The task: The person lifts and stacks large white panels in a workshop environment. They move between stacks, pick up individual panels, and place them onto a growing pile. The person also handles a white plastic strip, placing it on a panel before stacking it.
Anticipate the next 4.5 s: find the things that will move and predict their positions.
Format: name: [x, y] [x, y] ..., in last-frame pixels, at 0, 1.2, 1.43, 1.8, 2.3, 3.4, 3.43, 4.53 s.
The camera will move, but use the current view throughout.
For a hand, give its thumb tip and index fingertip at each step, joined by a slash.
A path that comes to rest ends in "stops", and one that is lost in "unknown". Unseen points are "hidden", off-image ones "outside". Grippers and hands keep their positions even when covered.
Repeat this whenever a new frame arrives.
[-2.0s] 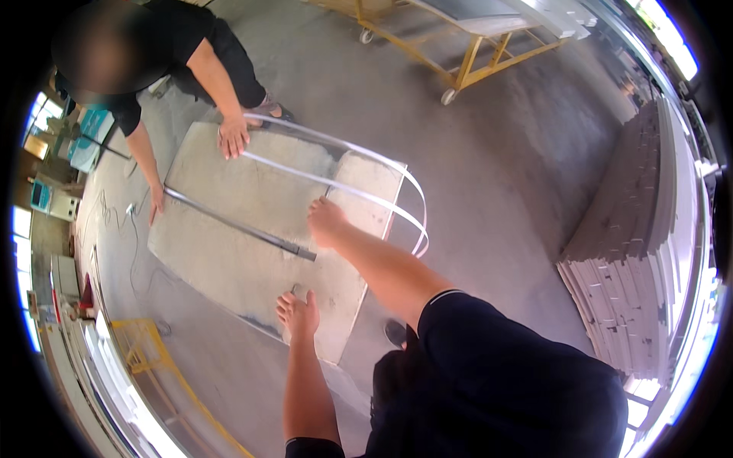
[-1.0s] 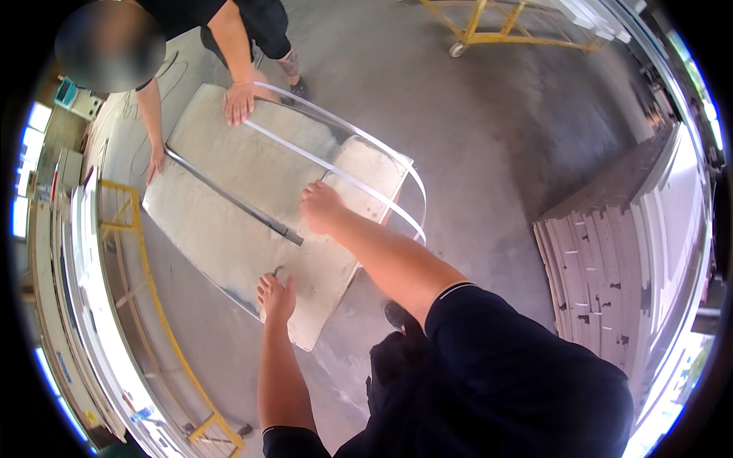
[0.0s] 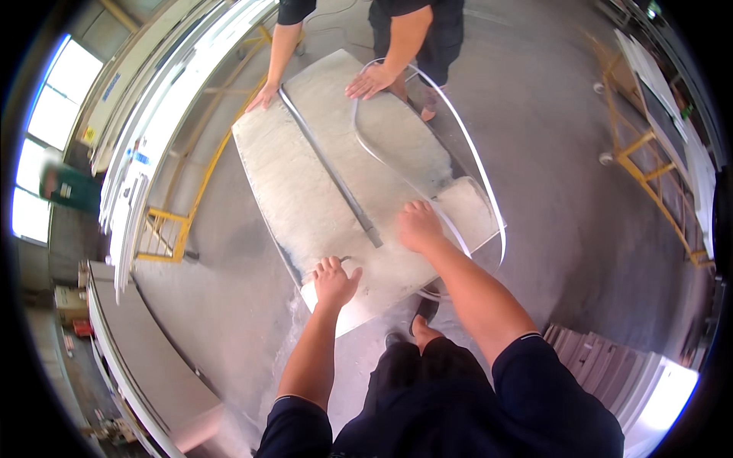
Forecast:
orange strapping machine with beige top: [355, 195] [338, 270] [339, 259] [349, 256] [372, 260] stops
bundle of long white door panels: [670, 384] [670, 384] [670, 384] [670, 384] [670, 384] [670, 384] [670, 384] [657, 400]
left hand: [359, 271]/[338, 263] [377, 340]/[355, 344] [383, 336]/[361, 333] [353, 343]/[338, 322] [391, 388]/[392, 380] [418, 428]/[414, 421] [415, 424]/[411, 417] [435, 396]/[431, 394]
right hand: [406, 225]/[406, 220] [396, 279]/[393, 274] [414, 297]/[412, 280] [460, 425]/[469, 418] outside outside outside [617, 427]/[611, 434]

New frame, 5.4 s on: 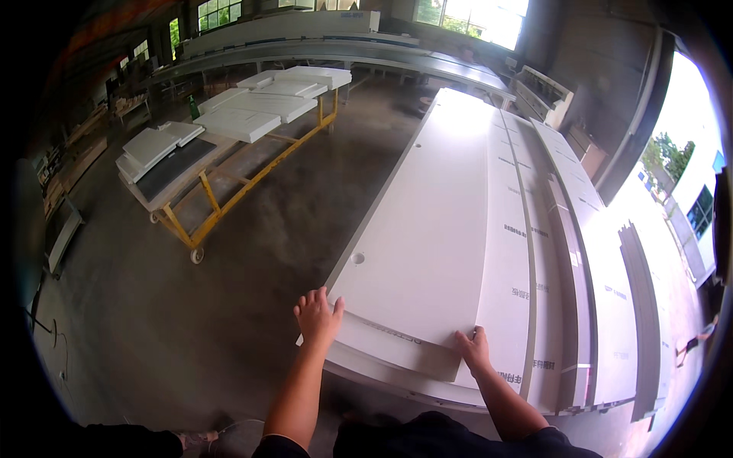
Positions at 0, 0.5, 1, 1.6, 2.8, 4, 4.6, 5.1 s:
left hand: [340, 301]/[323, 290] [349, 292]/[340, 284] [332, 287]/[327, 277] [333, 305]/[329, 292] [337, 300]/[329, 291] [333, 295]/[325, 287] [330, 291]/[325, 285] [326, 292]/[322, 288]
right hand: [460, 334]/[471, 330] [467, 333]/[479, 332] [445, 333]/[456, 338] [456, 351]/[472, 342] [458, 310]/[478, 304] [454, 308]/[475, 303] [453, 305]/[474, 301] [446, 308]/[468, 301]

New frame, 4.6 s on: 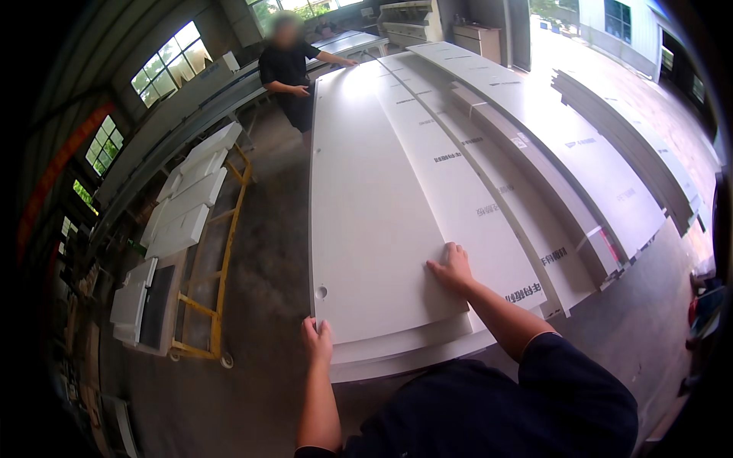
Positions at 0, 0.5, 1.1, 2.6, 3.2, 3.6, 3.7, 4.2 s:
bundle of long white door panels: [366, 189] [364, 196] [368, 207] [325, 216] [352, 254] [354, 262] [343, 255] [355, 278]
left hand: [324, 323]/[317, 321] [322, 326]/[317, 325] [323, 332]/[317, 331] [313, 353]/[320, 363] [312, 378]/[326, 382] [309, 394]/[321, 393] [309, 398]/[321, 400] [322, 429]/[342, 440]
right hand: [431, 263]/[448, 246] [428, 270]/[444, 250] [433, 270]/[447, 250] [437, 300]/[454, 286] [462, 344]/[475, 339] [465, 355]/[471, 364] [468, 358]/[474, 366] [510, 376]/[504, 381]

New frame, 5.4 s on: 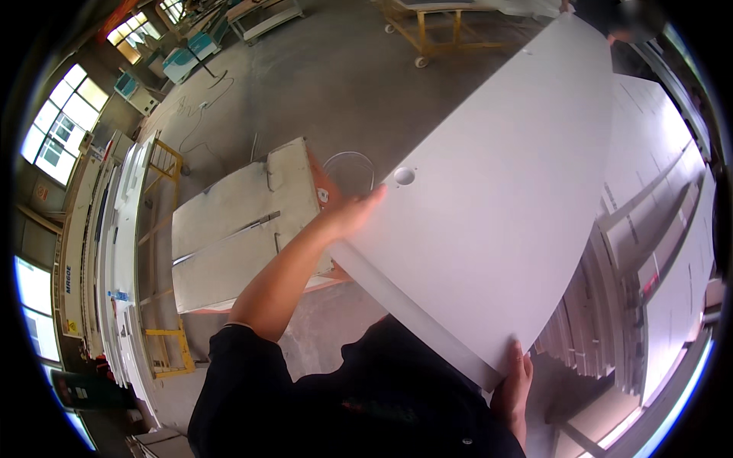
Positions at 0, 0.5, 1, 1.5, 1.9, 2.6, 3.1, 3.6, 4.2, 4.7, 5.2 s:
bundle of long white door panels: [515, 160] [456, 212] [320, 303] [239, 364] [195, 346] [179, 314] [194, 246] [215, 208] [215, 191] [213, 186] [208, 189]
left hand: [384, 187]/[374, 208] [293, 279]/[297, 290] [229, 349]/[242, 349] [215, 399]/[229, 402] [196, 394]/[210, 398] [196, 389]/[209, 392] [204, 349]/[216, 356] [221, 318]/[228, 327] [224, 307]/[223, 309] [225, 299]/[220, 301] [226, 296]/[223, 298]
right hand: [520, 346]/[507, 341] [425, 415]/[420, 407] [348, 453]/[350, 447] outside outside/[289, 455] [275, 431]/[285, 430] [282, 366]/[295, 369] [305, 318]/[317, 322] [303, 288]/[321, 291] [293, 285]/[308, 281] [262, 282]/[262, 259]

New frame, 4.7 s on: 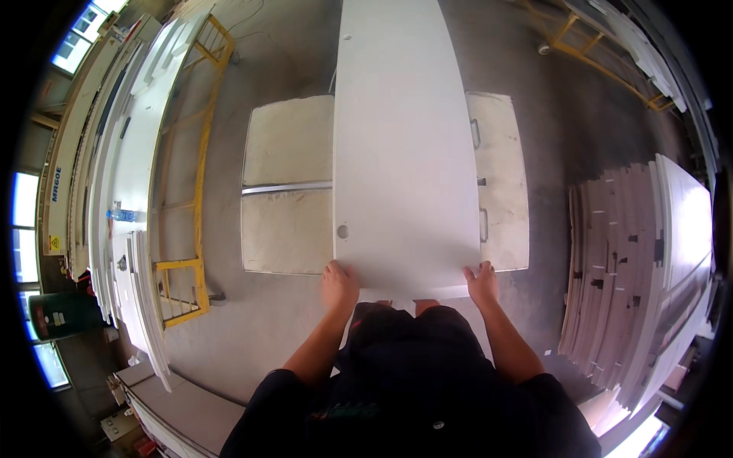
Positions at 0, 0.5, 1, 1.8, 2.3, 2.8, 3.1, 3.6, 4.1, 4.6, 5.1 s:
white plastic strapping band: [286, 188] [286, 188] [297, 193] [264, 166] [211, 153] [276, 218] [309, 186] [312, 174] [376, 276] [421, 299] [499, 171]
left hand: [351, 267]/[338, 268] [357, 265]/[344, 264] [245, 195]/[249, 206] [196, 147]/[200, 143] [295, 224]/[299, 221] [219, 273]/[223, 263] [188, 265]/[192, 262] [154, 226]/[163, 220] [150, 205]/[159, 197] [144, 208]/[152, 199] [141, 208]/[150, 198]
right hand: [466, 269]/[482, 267] [439, 264]/[451, 234] [440, 269]/[450, 239] [437, 271]/[450, 244] [360, 205]/[348, 179] [427, 215]/[432, 214] [615, 103]/[610, 99] [664, 224]/[659, 213] unknown

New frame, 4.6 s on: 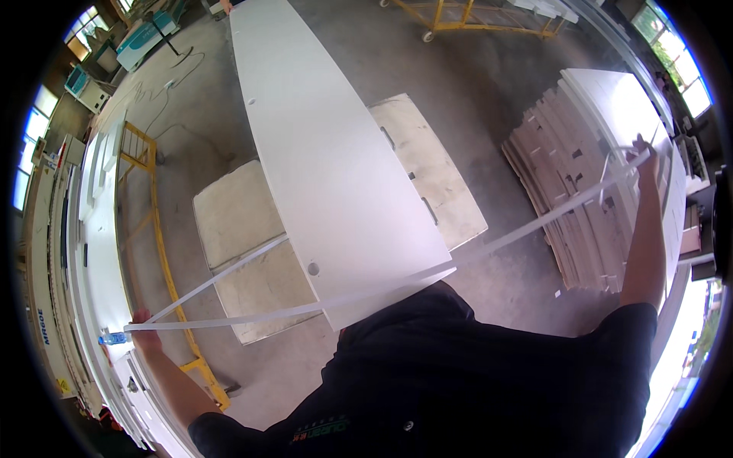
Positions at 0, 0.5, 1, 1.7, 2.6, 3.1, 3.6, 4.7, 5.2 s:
white plastic strapping band: [389, 286] [406, 157] [456, 277] [404, 166] [417, 198] [395, 205] [370, 193] [354, 142] [364, 153]
left hand: [131, 321]/[135, 311] [128, 319]/[133, 308] [131, 318]/[137, 307] [137, 326]/[143, 318] [135, 309]/[142, 301] [133, 305]/[137, 302] [124, 309]/[128, 304] [124, 314]/[131, 308] [134, 318]/[138, 312]
right hand: [640, 135]/[633, 142] [580, 94]/[572, 86] [617, 29]/[605, 38] [559, 82]/[556, 91] [559, 94]/[555, 102] [491, 114]/[512, 113] [431, 163]/[448, 166] [416, 177]/[418, 178] [413, 176]/[415, 183]

